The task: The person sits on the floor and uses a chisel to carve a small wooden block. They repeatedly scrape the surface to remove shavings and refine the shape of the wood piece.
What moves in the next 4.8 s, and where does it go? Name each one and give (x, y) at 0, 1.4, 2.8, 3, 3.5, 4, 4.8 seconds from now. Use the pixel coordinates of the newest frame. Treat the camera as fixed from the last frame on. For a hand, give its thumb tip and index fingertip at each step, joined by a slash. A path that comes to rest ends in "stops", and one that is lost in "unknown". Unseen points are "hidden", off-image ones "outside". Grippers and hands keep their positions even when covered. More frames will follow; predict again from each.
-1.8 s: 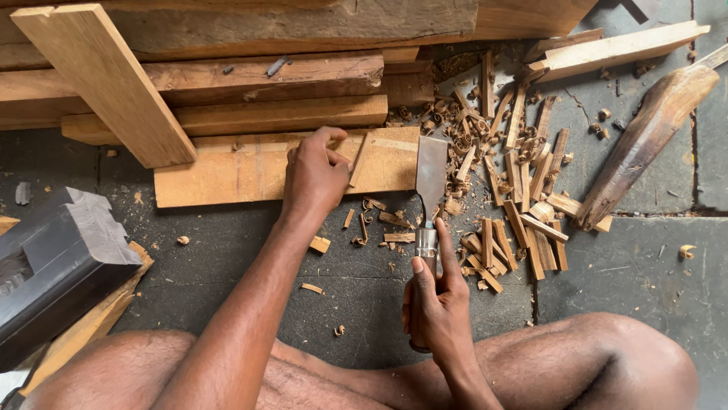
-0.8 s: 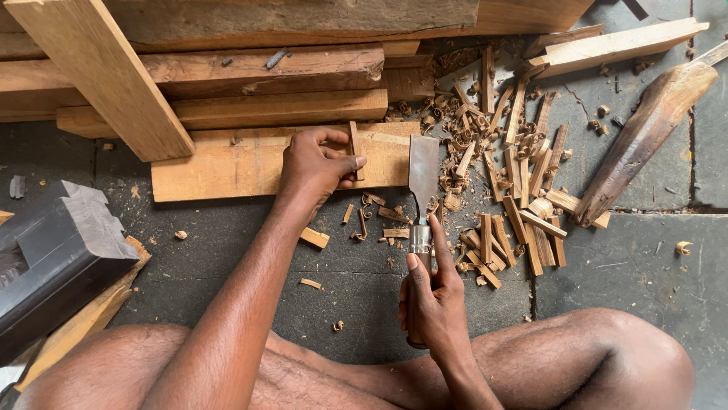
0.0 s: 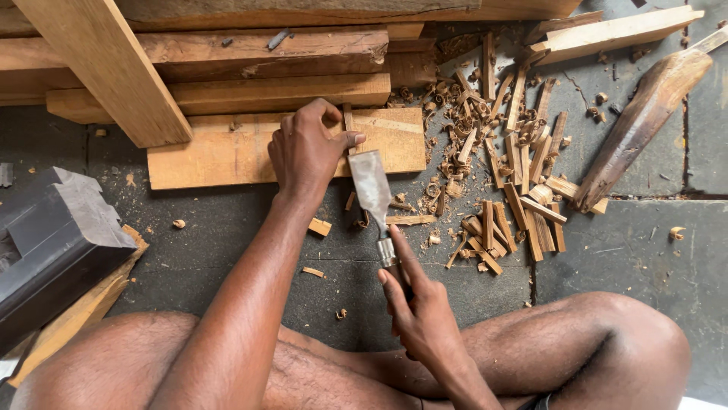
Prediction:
wide chisel with wooden handle: (384, 241) (376, 226) (409, 227) (407, 231) (387, 247) (385, 248) (373, 192)
left hand: (363, 138)/(337, 121) (377, 160)/(316, 122) (356, 141)/(346, 133) (352, 140)/(344, 136) (352, 139)/(340, 133) (382, 205)/(319, 118) (372, 133)/(320, 113)
right hand: (380, 278)/(397, 227) (371, 245)/(385, 199) (406, 258)/(424, 214) (403, 263)/(420, 218) (386, 282)/(399, 228) (384, 279)/(398, 234) (365, 212)/(382, 172)

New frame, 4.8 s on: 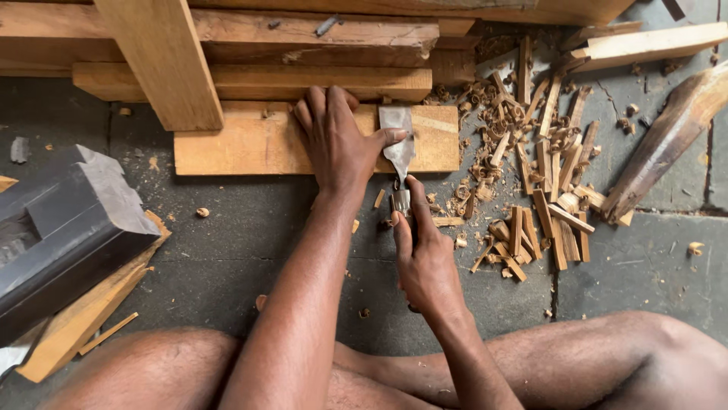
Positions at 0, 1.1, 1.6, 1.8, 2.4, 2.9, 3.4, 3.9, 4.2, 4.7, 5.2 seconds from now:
wide chisel with wooden handle: (402, 196) (421, 250) (407, 207) (404, 196) (465, 250) (429, 251) (412, 239) (417, 254) (417, 248) (415, 247) (410, 197)
small thin wooden block: hidden (387, 129) (388, 112) (390, 114) (398, 123) (407, 132) (409, 127) (410, 134) (417, 123) stops
left hand: (402, 134)/(350, 109) (362, 165)/(383, 123) (403, 140)/(332, 106) (401, 121)/(332, 108) (418, 144)/(386, 126) (401, 134)/(385, 139) (405, 138)/(370, 135) (402, 137)/(369, 132) (409, 201)/(368, 122) (414, 196)/(372, 124) (412, 146)/(362, 114)
right hand: (395, 217)/(413, 176) (419, 280)/(432, 226) (402, 224)/(417, 178) (397, 215)/(412, 172) (454, 274)/(475, 227) (425, 281)/(440, 232) (411, 265)/(424, 224) (415, 277)/(429, 233) (415, 271)/(429, 228) (410, 267)/(428, 225) (407, 222)/(422, 182)

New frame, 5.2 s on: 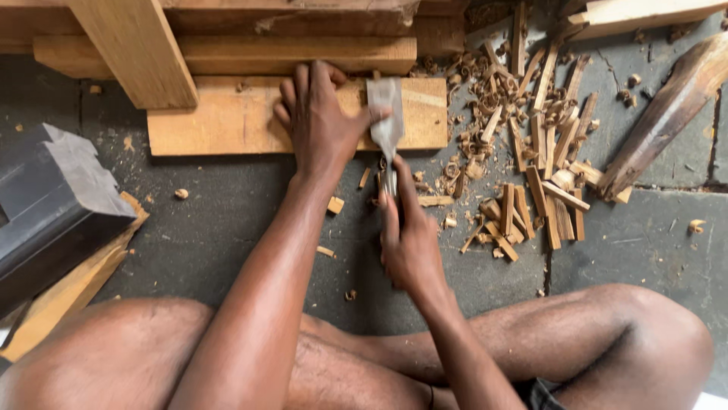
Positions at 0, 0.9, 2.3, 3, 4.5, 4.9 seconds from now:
wide chisel with wooden handle: (389, 175) (398, 230) (412, 186) (445, 193) (436, 205) (425, 210)
small thin wooden block: (377, 75) (372, 105) (369, 134) (380, 115) (364, 113) (364, 118)
left hand: (391, 123)/(338, 90) (384, 106)/(340, 95) (358, 158)/(354, 80) (372, 173)/(363, 79) (375, 165)/(371, 98) (373, 159)/(374, 88)
right hand: (385, 201)/(400, 160) (397, 256)/(410, 210) (410, 204)/(420, 170) (444, 211)/(452, 174) (432, 222)/(444, 185) (420, 229)/(441, 187)

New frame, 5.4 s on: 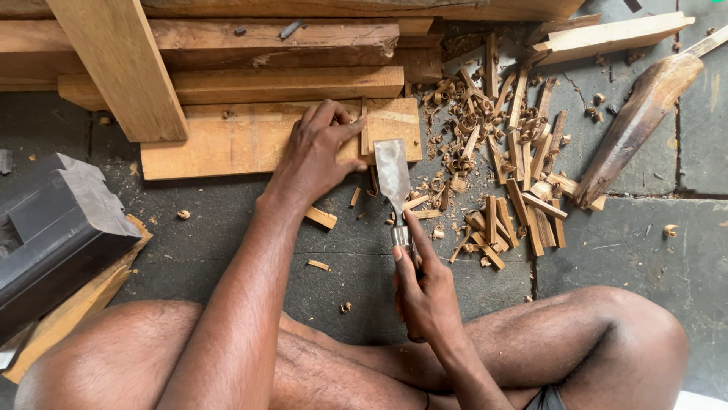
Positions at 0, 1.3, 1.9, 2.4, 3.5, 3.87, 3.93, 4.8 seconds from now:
wide chisel with wooden handle: (400, 232) (389, 218) (446, 187) (420, 227) (382, 211) (382, 196) (381, 191) (406, 232)
small thin wooden block: (364, 126) (367, 118) (367, 118) (365, 130) (367, 109) (365, 114) (364, 115) (359, 126)
left hand: (363, 170)/(363, 125) (385, 154)/(318, 96) (360, 116)/(317, 99) (371, 130)/(358, 129) (384, 148)/(347, 132) (376, 124)/(347, 126) (373, 118)/(346, 122) (360, 126)/(356, 126)
right hand: (396, 254)/(411, 212) (384, 235)/(400, 195) (433, 199)/(453, 161) (409, 250)/(431, 206) (380, 231)/(392, 190) (377, 210)/(392, 173) (373, 207)/(388, 171) (399, 260)/(416, 212)

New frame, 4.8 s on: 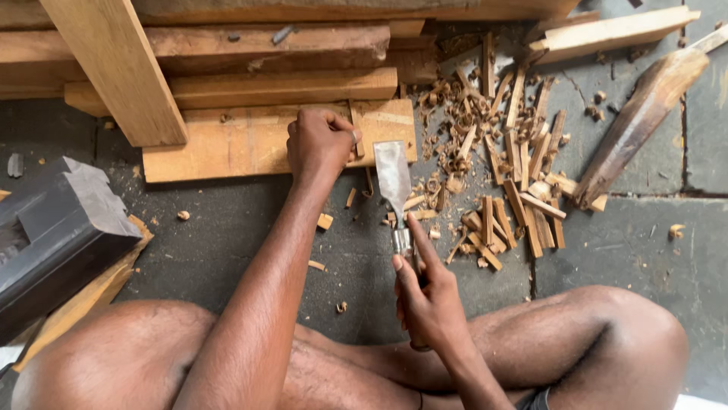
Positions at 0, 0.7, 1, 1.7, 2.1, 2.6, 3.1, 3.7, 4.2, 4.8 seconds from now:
wide chisel with wooden handle: (402, 236) (390, 235) (390, 229) (394, 198) (441, 225) (449, 219) (421, 235) (406, 246) (400, 243) (394, 220)
small thin wooden block: (357, 131) (361, 120) (361, 120) (390, 119) (408, 118) (379, 131) (368, 136) (376, 127) stops
left hand: (358, 131)/(354, 131) (377, 162)/(342, 114) (386, 178)/(317, 104) (363, 147)/(309, 108) (376, 115)/(397, 94) (367, 139)/(369, 133) (368, 132)/(361, 138) (368, 130)/(367, 134) (395, 180)/(354, 123) (397, 168)/(346, 126)
right hand: (395, 263)/(412, 215) (388, 257)/(400, 214) (386, 250)/(398, 210) (383, 212)/(409, 172) (433, 241)/(452, 204) (439, 238)/(457, 203) (414, 262)/(435, 210) (401, 273)/(416, 220) (397, 266)/(410, 222) (387, 237)/(404, 196)

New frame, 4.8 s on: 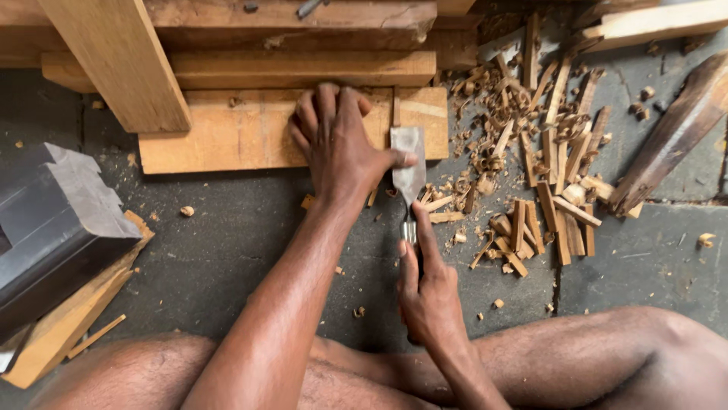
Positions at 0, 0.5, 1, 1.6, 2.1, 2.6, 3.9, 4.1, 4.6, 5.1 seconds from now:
wide chisel with wooden handle: (409, 224) (403, 179) (467, 236) (441, 235) (450, 233) (407, 237) (408, 229) (407, 217) (417, 236) (419, 239)
small thin wooden block: (396, 109) (394, 114) (391, 118) (389, 118) (386, 112) (375, 109) (386, 105) stops
left hand: (414, 163)/(358, 112) (405, 112)/(356, 92) (411, 135)/(383, 115) (386, 112)/(378, 114) (378, 130)/(374, 127) (385, 117)/(367, 111) (408, 168)/(342, 102) (405, 155)/(338, 93) (374, 122)/(346, 95) (383, 128)/(378, 118)
right hand: (403, 244)/(423, 197) (397, 201)/(418, 154) (459, 258)/(479, 210) (433, 261)/(451, 215) (441, 259)/(464, 212) (398, 264)/(418, 214) (403, 252)/(419, 211) (402, 238)/(419, 197) (416, 249)/(415, 207) (447, 237)/(406, 271)

